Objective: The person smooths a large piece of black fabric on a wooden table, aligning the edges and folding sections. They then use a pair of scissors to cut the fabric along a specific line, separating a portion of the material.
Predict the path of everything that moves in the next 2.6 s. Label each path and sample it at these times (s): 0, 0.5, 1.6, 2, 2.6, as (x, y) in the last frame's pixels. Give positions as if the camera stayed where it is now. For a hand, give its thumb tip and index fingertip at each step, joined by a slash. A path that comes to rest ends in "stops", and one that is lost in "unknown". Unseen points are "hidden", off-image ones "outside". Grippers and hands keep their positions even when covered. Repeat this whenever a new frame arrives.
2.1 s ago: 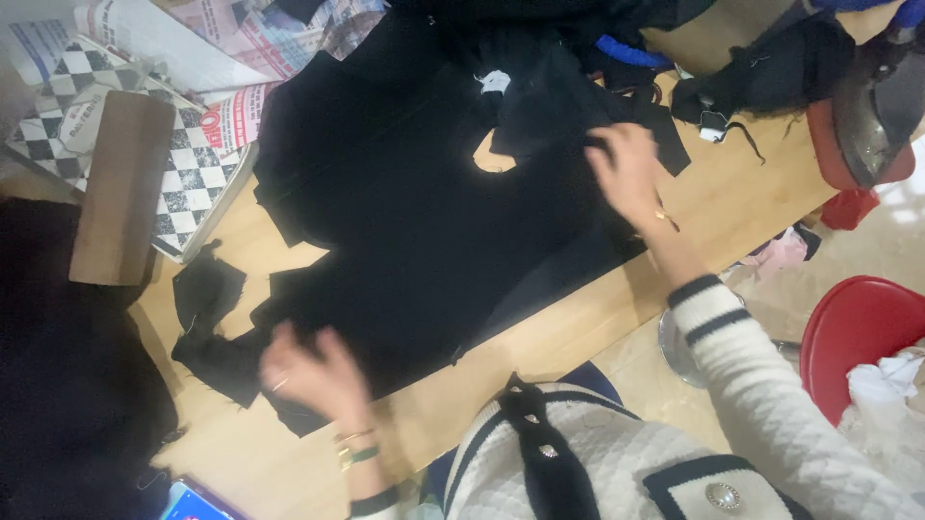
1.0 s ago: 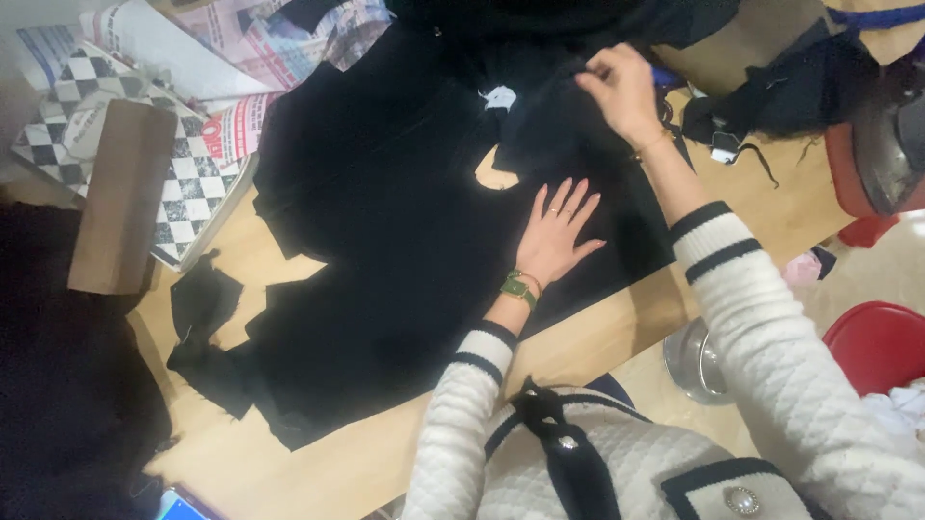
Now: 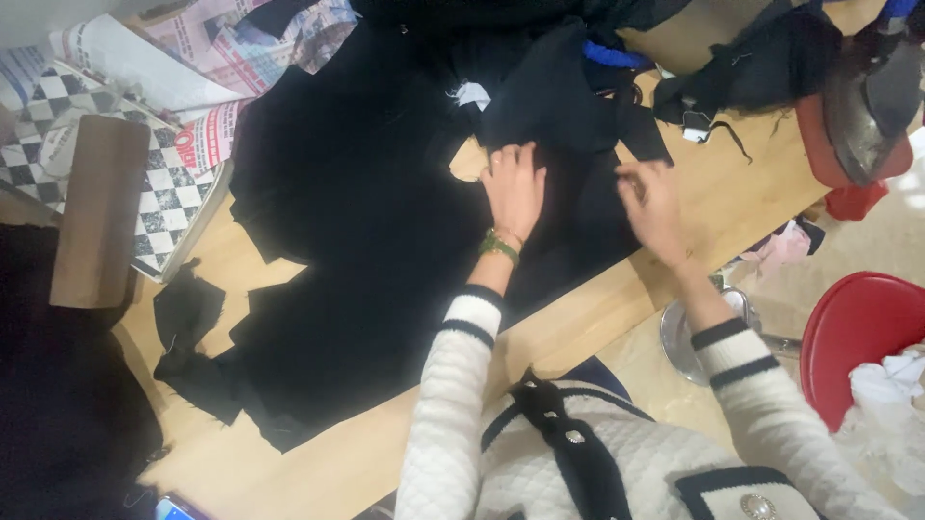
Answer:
black garment panel with metal ring: (405, 289) (405, 289) (405, 289) (405, 289) (398, 319)
left hand: (544, 172)/(535, 147) (534, 199)/(535, 196) (528, 255)/(528, 231) (412, 366)/(401, 346) (263, 415)/(249, 419)
right hand: (618, 182)/(612, 171) (603, 217)/(608, 193) (612, 202)/(614, 176) (601, 200)/(606, 182) (426, 369)/(427, 360)

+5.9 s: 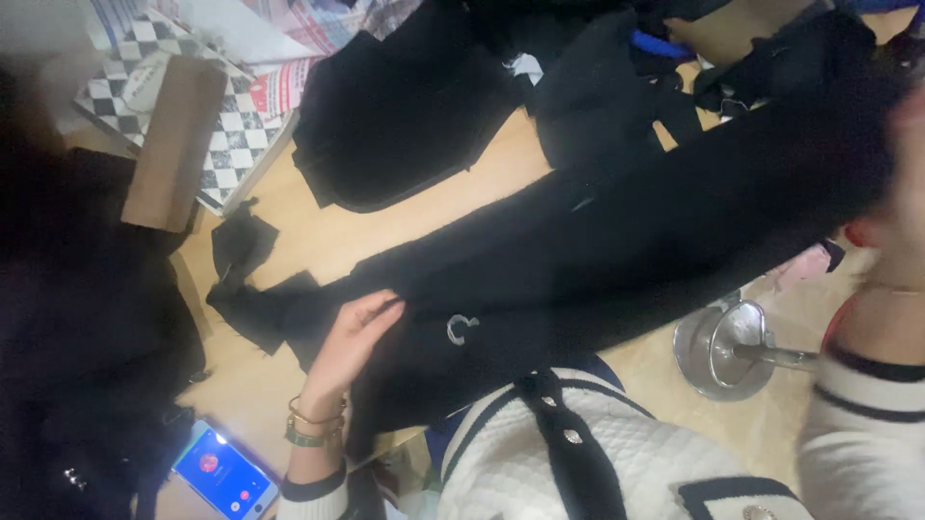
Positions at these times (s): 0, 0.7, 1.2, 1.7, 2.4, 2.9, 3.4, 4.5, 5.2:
black garment panel with metal ring: (571, 274) (516, 279) (521, 274) (525, 272) (510, 278) (508, 276) stops
left hand: (402, 306)/(411, 314) (359, 315)/(357, 324) (366, 334)/(357, 337) (368, 340)/(363, 345) (350, 332)/(344, 336) (344, 332)/(346, 342) (353, 332)/(345, 339) (342, 356)/(339, 356) (345, 326)/(334, 320)

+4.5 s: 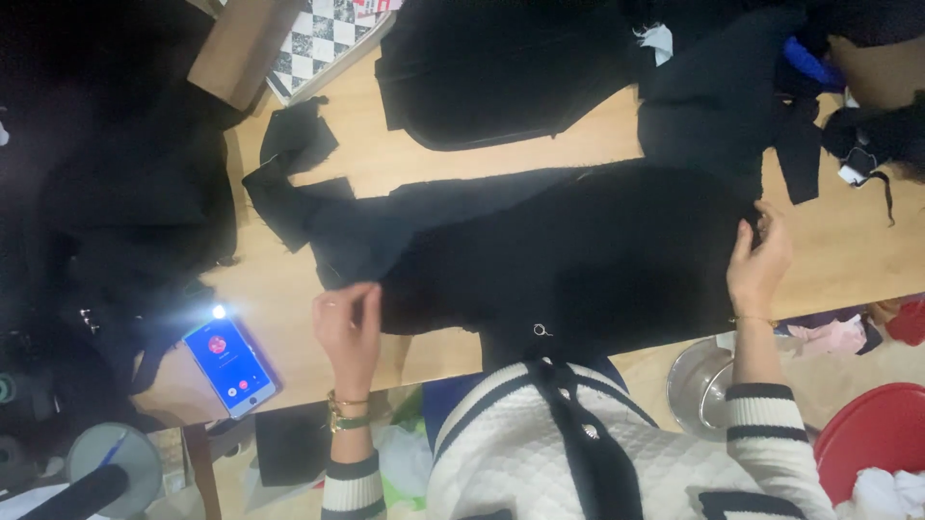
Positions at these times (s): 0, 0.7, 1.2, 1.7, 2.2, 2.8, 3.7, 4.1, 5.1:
black garment panel with metal ring: (556, 260) (558, 257) (528, 259) (534, 258) (550, 265) (550, 265) (550, 265) (548, 273) (555, 270)
left hand: (378, 291)/(374, 290) (384, 259)/(375, 251) (634, 232)/(633, 187) (640, 226)/(633, 183) (677, 254)/(672, 208) (659, 250)/(650, 208) (376, 309)/(344, 300) (372, 307)/(369, 313) (379, 296)/(376, 292)
right hand: (745, 222)/(755, 204) (748, 219)/(756, 203) (691, 251)/(692, 242) (752, 214)/(770, 197) (734, 170)/(737, 155) (641, 199)/(635, 174) (583, 221)/(581, 186) (515, 275)/(511, 241) (503, 214)/(505, 207)

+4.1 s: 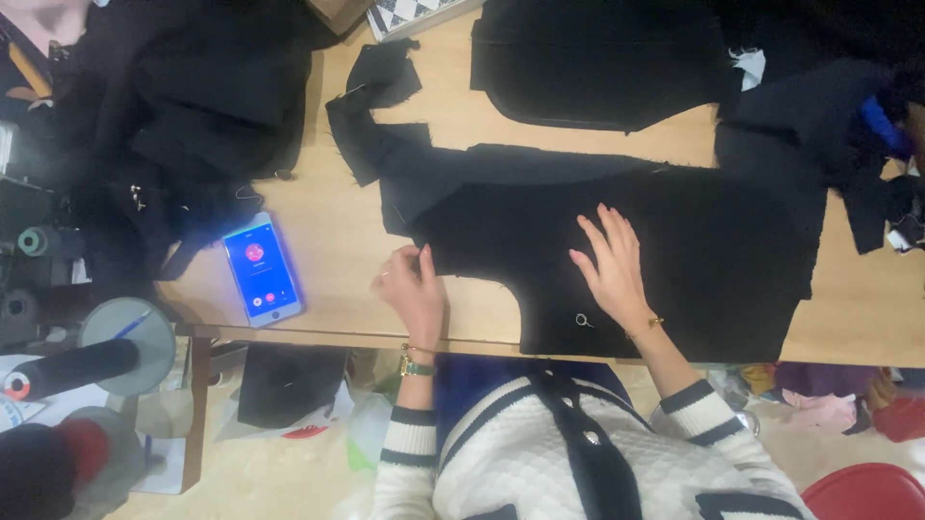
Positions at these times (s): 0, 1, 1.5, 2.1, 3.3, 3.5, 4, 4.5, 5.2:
black garment panel with metal ring: (600, 260) (605, 260) (600, 252) (593, 241) stops
small black fabric scrap: (366, 142) (366, 142) (366, 142) (366, 142) (350, 109) (338, 101) (344, 136) stops
left hand: (428, 249)/(422, 254) (438, 238)/(434, 235) (437, 221)/(430, 215) (426, 223)/(400, 206) (315, 108)/(305, 103) (342, 112)/(313, 78) (495, 189)/(464, 151) (650, 201)/(633, 156) (758, 243)/(739, 198)
right hand: (573, 251)/(577, 217) (573, 192)/(576, 185) (576, 180)/(579, 174) (596, 218)/(604, 192) (595, 220)/(604, 193) (595, 220)/(605, 191) (581, 222)/(592, 191) (769, 243)/(790, 214) (898, 157)/(896, 147)

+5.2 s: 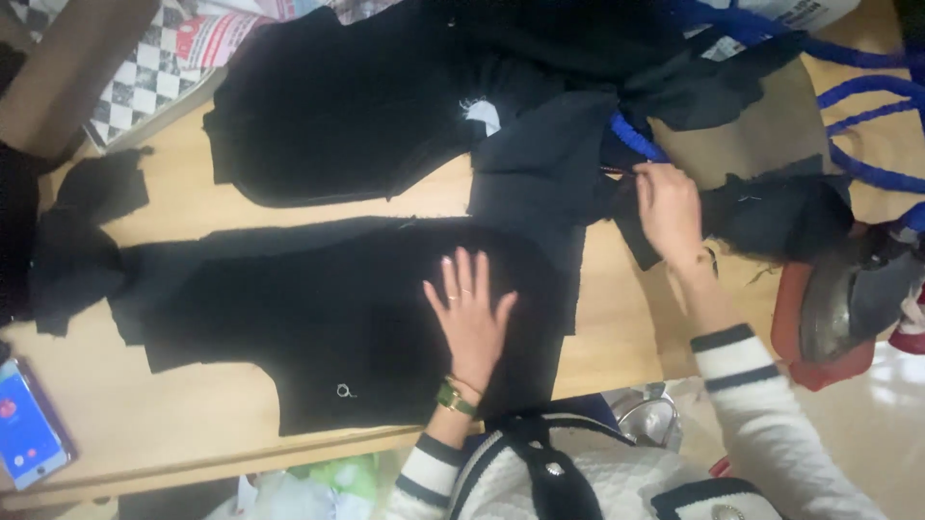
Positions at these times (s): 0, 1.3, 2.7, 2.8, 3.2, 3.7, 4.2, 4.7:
large tailor's scissors: (633, 172) hidden (567, 432) (564, 426) (565, 420) (569, 423) (570, 406) (573, 392)
left hand: (515, 294)/(482, 254) (546, 362)/(545, 358) (544, 346)/(540, 345) (542, 346)/(538, 346) (537, 345)/(532, 348) (529, 340)/(525, 346) stops

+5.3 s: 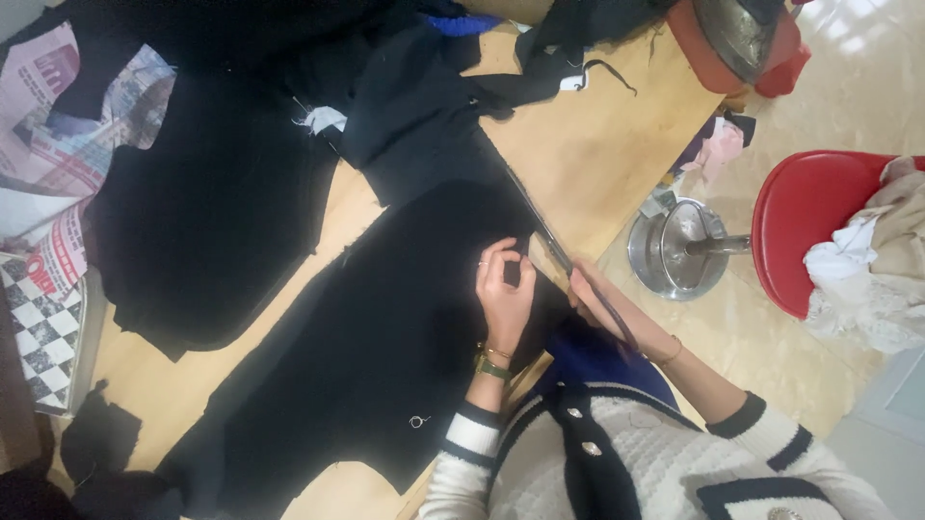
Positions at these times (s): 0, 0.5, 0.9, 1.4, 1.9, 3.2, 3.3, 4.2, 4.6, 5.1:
large tailor's scissors: (572, 269) (569, 268) (608, 263) (635, 157) (609, 113) (622, 119) (627, 128) (580, 230) (572, 233) (573, 221)
left hand: (524, 259)/(520, 263) (523, 259)/(520, 264) (531, 259)/(525, 264) (548, 208)/(527, 199) (531, 187)/(511, 192) (510, 191)/(508, 195) (505, 197)/(504, 199) (491, 207)/(489, 204) stops
right hand: (562, 273)/(550, 279) (556, 274)/(562, 278) (615, 260)/(592, 276) (657, 152)/(630, 181) (668, 98)/(609, 114) (630, 111)/(602, 125) (636, 116)/(612, 132) (582, 222)/(579, 250) (569, 230)/(567, 254) (578, 226)/(578, 243)

